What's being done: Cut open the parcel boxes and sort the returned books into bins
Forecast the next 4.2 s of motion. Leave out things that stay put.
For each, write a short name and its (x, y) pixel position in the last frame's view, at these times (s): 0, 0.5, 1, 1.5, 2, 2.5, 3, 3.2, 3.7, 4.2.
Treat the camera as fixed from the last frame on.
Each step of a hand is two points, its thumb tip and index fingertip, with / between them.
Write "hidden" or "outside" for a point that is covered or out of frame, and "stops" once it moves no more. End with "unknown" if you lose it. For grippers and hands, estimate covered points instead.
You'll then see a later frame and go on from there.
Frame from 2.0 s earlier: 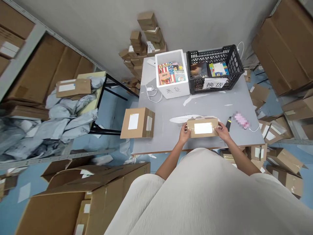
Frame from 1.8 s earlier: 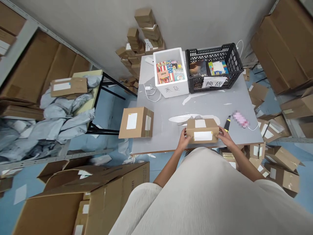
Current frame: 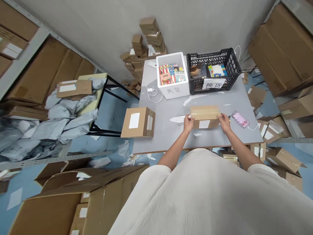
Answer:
small oblong taped cardboard parcel: (205, 117) (204, 118) (189, 118) (191, 116) (212, 113) (196, 112) (198, 115) stops
left hand: (194, 118)/(190, 114) (195, 124)/(196, 118) (188, 122)/(187, 113) (183, 121)/(183, 112) (205, 117)/(207, 110) (194, 115)/(190, 108) (189, 121)/(186, 114) (191, 122)/(188, 114) (196, 125)/(198, 119) (196, 128)/(198, 120)
right hand: (218, 115)/(220, 113) (215, 119)/(215, 117) (196, 119)/(201, 112) (196, 117)/(198, 113) (220, 113)/(219, 111) (206, 116)/(206, 114) (208, 119)/(209, 116) (215, 120)/(215, 118) (226, 126)/(229, 125) (223, 127)/(227, 124)

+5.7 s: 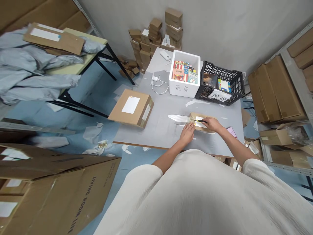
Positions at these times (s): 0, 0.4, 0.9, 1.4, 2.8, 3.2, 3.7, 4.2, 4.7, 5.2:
black and yellow utility knife: (202, 121) (203, 122) (204, 122) (206, 121) (252, 128) (258, 130) (253, 129) (251, 131) (251, 133) (250, 130)
left hand: (192, 134)/(197, 125) (191, 134)/(196, 126) (191, 134)/(196, 126) (191, 134)/(196, 126) (196, 130)/(198, 123) (205, 131)/(206, 124) (204, 131)/(206, 124) (204, 131)/(206, 124) (204, 131)/(207, 124) (206, 123)/(209, 119)
right hand: (202, 123)/(200, 122) (203, 123)/(201, 122) (203, 123)/(202, 122) (204, 123)/(203, 122) (230, 128)/(227, 129) (228, 130)/(225, 131) (224, 129)/(222, 130) (222, 131)/(220, 133) (221, 133)/(221, 136) (223, 130)/(219, 129)

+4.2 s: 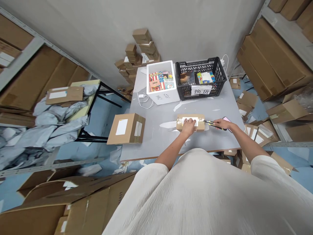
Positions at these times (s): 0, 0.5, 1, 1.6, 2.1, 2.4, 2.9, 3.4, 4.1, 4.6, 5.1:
black and yellow utility knife: (213, 124) (212, 126) (211, 123) (210, 124) (213, 119) (206, 115) (199, 115) (206, 118) (206, 125) (208, 123) (206, 123)
left hand: (195, 130)/(195, 122) (195, 130)/(196, 122) (194, 121)/(197, 116) (195, 122)/(196, 114) (194, 122)/(195, 114) (190, 128)/(190, 121) (187, 129)/(189, 125) (198, 121)/(192, 113) (191, 131)/(195, 121) (194, 132)/(196, 125) (194, 132)/(197, 125)
right hand: (212, 125)/(213, 127) (212, 127)/(214, 130) (213, 124)/(210, 123) (210, 126)/(209, 122) (215, 122)/(215, 118) (207, 117)/(206, 114) (200, 118)/(200, 116) (204, 120)/(205, 119) (201, 123)/(203, 123) (208, 125)/(209, 125) (207, 123)/(207, 125)

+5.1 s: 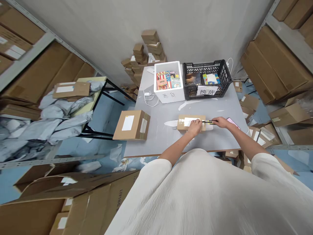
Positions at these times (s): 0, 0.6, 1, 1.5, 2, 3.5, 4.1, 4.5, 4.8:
small oblong taped cardboard parcel: (191, 123) (191, 123) (192, 123) (192, 123) (191, 123) (197, 119) (199, 123) stops
black and yellow utility knife: (211, 122) (214, 123) (212, 125) (211, 126) (217, 123) (211, 122) (215, 118) (207, 117) (198, 121)
left hand: (199, 130)/(201, 124) (200, 127)/(202, 119) (197, 123)/(200, 116) (198, 124)/(201, 115) (198, 123)/(200, 117) (190, 130)/(185, 119) (189, 125)/(186, 116) (191, 129)/(193, 126) (191, 129)/(195, 125)
right hand: (212, 122)/(212, 125) (214, 124)/(215, 126) (213, 127)/(211, 124) (212, 128)/(209, 124) (217, 126)/(217, 122) (210, 124)/(211, 124) (212, 119)/(214, 119) (208, 119)/(206, 117) (199, 121)/(198, 121)

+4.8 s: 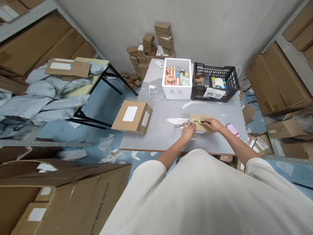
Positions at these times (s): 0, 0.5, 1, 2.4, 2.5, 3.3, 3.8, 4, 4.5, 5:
black and yellow utility knife: (203, 122) (200, 121) (200, 120) (227, 125) (226, 125) (218, 123) (224, 129) (224, 133) (227, 128) (220, 127)
left hand: (195, 130)/(198, 125) (195, 129)/(198, 125) (195, 129)/(198, 125) (206, 131)/(207, 124) (206, 131)/(207, 125) (203, 131)/(206, 124) (203, 132)/(206, 125) (204, 131)/(207, 124) (206, 123)/(209, 118) (208, 123)/(209, 115)
right hand: (204, 123)/(202, 123) (201, 122)/(200, 122) (201, 122)/(200, 122) (228, 126)/(227, 127) (228, 127)/(226, 127) (220, 125)/(220, 127) (223, 131)/(224, 133) (222, 134)/(224, 137) (228, 127)/(226, 130) (222, 129)/(219, 125)

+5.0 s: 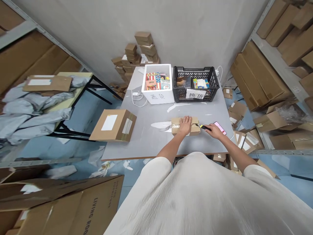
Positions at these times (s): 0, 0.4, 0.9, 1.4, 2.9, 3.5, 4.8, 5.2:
black and yellow utility knife: (204, 127) (211, 122) (193, 118) (195, 121) (204, 125) (202, 126) stops
left hand: (191, 124)/(192, 116) (191, 125)/(192, 117) (184, 134)/(184, 127) (182, 131)/(183, 127) (187, 135)/(191, 127) (187, 135)/(190, 128) (189, 126)/(190, 119) (189, 126)/(189, 119)
right hand: (205, 129)/(203, 125) (211, 125)/(210, 120) (195, 121)/(194, 119) (195, 124)/(195, 122) (203, 127)/(204, 127) (202, 129)/(204, 130) (202, 131)/(199, 127) (205, 130)/(203, 126)

